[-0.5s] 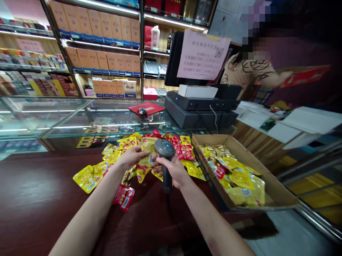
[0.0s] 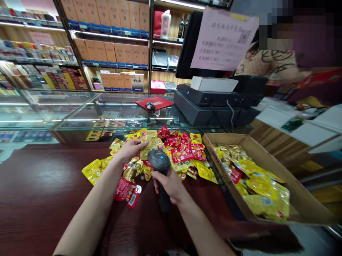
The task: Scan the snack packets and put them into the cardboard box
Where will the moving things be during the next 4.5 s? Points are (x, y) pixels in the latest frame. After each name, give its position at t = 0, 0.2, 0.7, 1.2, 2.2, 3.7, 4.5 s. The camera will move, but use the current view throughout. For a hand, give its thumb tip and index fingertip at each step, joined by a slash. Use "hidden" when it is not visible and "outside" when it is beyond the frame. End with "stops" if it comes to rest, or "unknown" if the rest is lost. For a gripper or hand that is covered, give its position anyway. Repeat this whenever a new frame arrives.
dark handheld barcode scanner: (161, 174) (159, 173) (159, 173) (166, 171) (322, 171) (161, 163) (170, 189)
pale gold snack packet: (149, 144) (146, 143) (145, 143) (148, 145) (249, 164) (238, 171) (238, 171)
left hand: (150, 143)/(148, 147) (147, 141)/(146, 146) (146, 141)/(146, 144) (149, 142)/(150, 146) (241, 117)/(235, 134) (139, 148)/(147, 154) unknown
right hand: (150, 172)/(153, 176) (150, 171)/(152, 175) (149, 170)/(151, 173) (155, 167)/(157, 165) (309, 154)/(301, 151) (153, 157)/(152, 155) (159, 180)/(160, 181)

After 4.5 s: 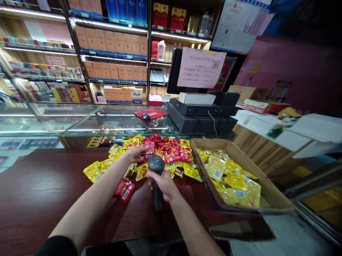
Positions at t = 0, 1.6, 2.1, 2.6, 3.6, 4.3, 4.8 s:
dark handheld barcode scanner: (157, 178) (236, 153) (233, 157) (170, 165) (147, 166) (174, 169) (173, 176)
small red snack packet: hidden (205, 146) (213, 152) (221, 159) stops
shiny gold snack packet: (130, 171) (130, 171) (130, 171) (130, 171) (133, 162) (157, 160) (153, 160)
right hand: (148, 171)/(149, 173) (226, 144)/(227, 145) (224, 149)/(224, 150) (163, 160)/(164, 159) (139, 162)/(141, 162) (167, 162)/(169, 162) (161, 170)/(162, 170)

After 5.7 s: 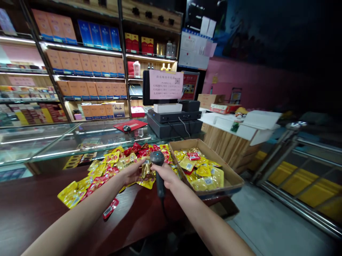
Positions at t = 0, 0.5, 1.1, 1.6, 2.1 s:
dark handheld barcode scanner: (159, 171) (202, 149) (183, 152) (123, 184) (121, 190)
shiny gold snack packet: (146, 169) (191, 144) hidden hidden hidden
left hand: (146, 160)/(149, 166) (182, 132)/(194, 142) (152, 137)/(161, 147) (82, 185)/(93, 193) (99, 194)/(104, 198)
right hand: (151, 168)/(152, 166) (194, 144)/(196, 143) (176, 148)/(176, 148) (115, 185)/(115, 183) (113, 191)/(114, 188)

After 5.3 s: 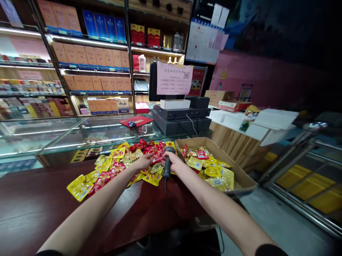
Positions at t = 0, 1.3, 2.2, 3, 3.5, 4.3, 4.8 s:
dark handheld barcode scanner: (168, 161) (144, 166) (154, 161) (221, 145) (173, 165) (165, 170) (164, 179)
crinkled red snack packet: (156, 156) (134, 164) (142, 165) (204, 153) stops
yellow-gold snack packet: hidden hidden hidden hidden (156, 176) (151, 164) (147, 161)
left hand: (155, 160)/(156, 154) (135, 157)/(132, 159) (139, 156)/(140, 159) unknown
right hand: (163, 155)/(165, 155) (136, 162)/(138, 165) (147, 158)/(150, 159) (214, 137)/(217, 139) (168, 156)/(170, 159) (160, 165)/(160, 164) (156, 174)/(157, 180)

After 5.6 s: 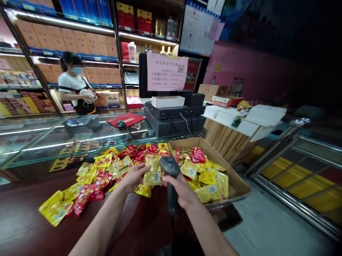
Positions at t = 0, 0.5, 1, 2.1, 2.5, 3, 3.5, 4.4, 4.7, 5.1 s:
dark handheld barcode scanner: (171, 181) (226, 153) (207, 151) (148, 183) (144, 184) (147, 177) (145, 172) (181, 164) (211, 144) (208, 149)
yellow-gold snack packet: (152, 171) (209, 145) hidden hidden hidden hidden hidden hidden hidden hidden
small yellow snack packet: hidden hidden hidden (135, 173) (132, 179) (132, 164) (132, 158) (165, 157) (192, 141) hidden
left hand: (151, 166)/(154, 166) (195, 131)/(201, 144) (170, 127)/(174, 139) (131, 174)/(133, 171) (134, 178)/(132, 171) (133, 166)/(134, 163) (135, 160)/(137, 156) (156, 138)/(171, 149) (184, 121)/(196, 135) (173, 125)/(177, 138)
right hand: (162, 178)/(163, 174) (215, 147)/(216, 146) (199, 146)/(202, 146) (142, 177)/(144, 176) (138, 180)/(137, 178) (136, 175)/(139, 178) (135, 168)/(138, 173) (174, 157)/(174, 155) (203, 137)/(203, 137) (200, 142)/(202, 144)

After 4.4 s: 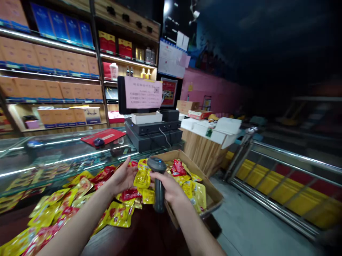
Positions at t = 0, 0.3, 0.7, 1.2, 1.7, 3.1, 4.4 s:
dark handheld barcode scanner: (158, 180) (184, 157) (181, 162) (128, 191) (113, 225) (124, 197) (131, 194)
small yellow snack packet: (143, 175) (169, 155) hidden hidden hidden hidden hidden
small yellow snack packet: hidden hidden hidden hidden (96, 220) (113, 170) (117, 176)
left hand: (133, 156)/(148, 166) (160, 137)/(172, 149) (150, 141)/(156, 153) (77, 175)/(100, 179) (87, 223)/(94, 212) (114, 174)/(113, 171) (117, 178)/(115, 177)
right hand: (150, 174)/(151, 172) (176, 151)/(177, 151) (175, 156)/(177, 158) (120, 186)/(122, 184) (102, 222)/(104, 216) (110, 197)/(114, 196) (120, 193)/(124, 187)

